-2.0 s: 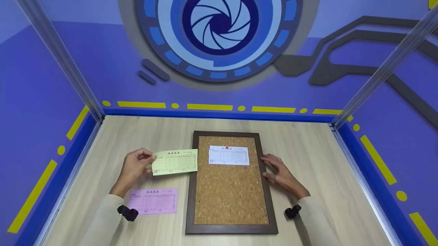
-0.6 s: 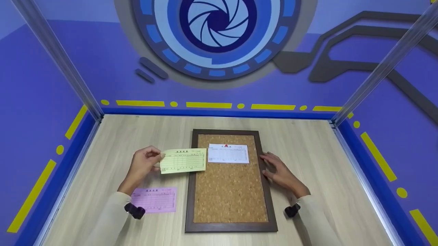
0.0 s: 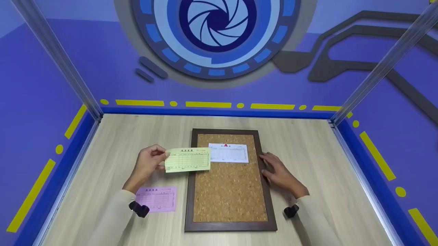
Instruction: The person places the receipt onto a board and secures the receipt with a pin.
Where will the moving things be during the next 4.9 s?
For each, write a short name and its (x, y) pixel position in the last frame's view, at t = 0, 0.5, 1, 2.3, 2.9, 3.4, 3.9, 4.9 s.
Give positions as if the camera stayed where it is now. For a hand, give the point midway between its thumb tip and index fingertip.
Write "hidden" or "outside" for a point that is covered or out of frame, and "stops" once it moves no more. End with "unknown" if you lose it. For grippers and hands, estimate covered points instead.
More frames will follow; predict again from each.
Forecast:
light green receipt: (188, 160) (191, 160) (194, 161) (205, 163) (212, 162) (216, 160) (217, 160) (223, 160)
left hand: (171, 156) (175, 156) (177, 157) (189, 159) (195, 158) (198, 156) (200, 156) (204, 154)
right hand: (263, 165) (262, 165) (259, 165) (247, 169) (241, 169) (238, 170) (240, 171) (246, 172)

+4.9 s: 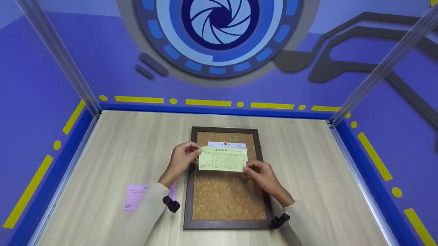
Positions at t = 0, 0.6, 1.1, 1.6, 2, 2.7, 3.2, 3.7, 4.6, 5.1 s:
light green receipt: (222, 159) (226, 162) (227, 166) (228, 167) (228, 168) (228, 170) stops
left hand: (204, 152) (207, 155) (209, 158) (210, 160) (210, 161) (210, 164) stops
right hand: (246, 171) (248, 175) (250, 178) (251, 178) (251, 181) (252, 181) stops

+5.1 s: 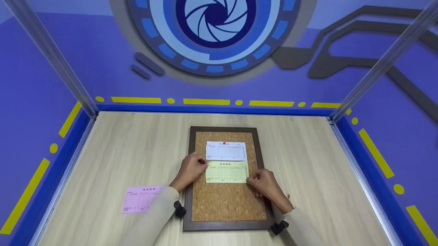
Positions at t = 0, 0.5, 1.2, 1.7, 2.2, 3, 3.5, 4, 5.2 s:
right hand: (252, 184) (253, 184) (253, 183) (253, 183) (254, 183) (256, 181) (265, 178) (277, 179) (289, 187)

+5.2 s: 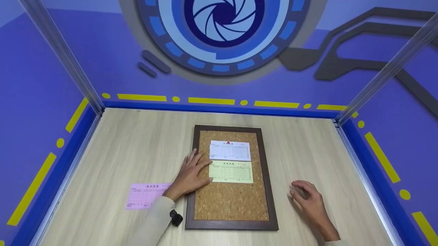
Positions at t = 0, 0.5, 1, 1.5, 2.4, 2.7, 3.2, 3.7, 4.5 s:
right hand: (292, 189) (293, 195) (294, 198) (294, 201) (293, 201) (294, 200) (294, 200) (294, 199) (295, 196)

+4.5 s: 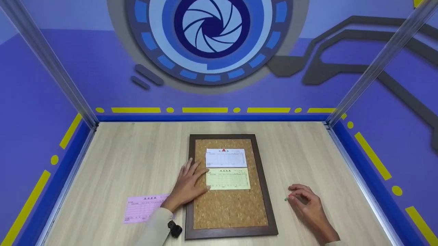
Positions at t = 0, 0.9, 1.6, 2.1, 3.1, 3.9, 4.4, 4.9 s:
red push pin: (287, 199) (285, 183) (281, 178) (275, 176) (262, 171) (252, 170) (246, 169) (242, 169)
right hand: (292, 199) (289, 187) (284, 181) (277, 178) (263, 174) (255, 173) (250, 172) (244, 173)

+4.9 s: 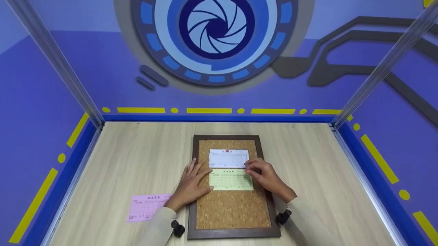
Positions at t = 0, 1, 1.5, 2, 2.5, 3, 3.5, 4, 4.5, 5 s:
red push pin: (245, 170) (238, 170) (233, 170) (232, 170) (230, 170) stops
right hand: (248, 174) (240, 173) (237, 173) stops

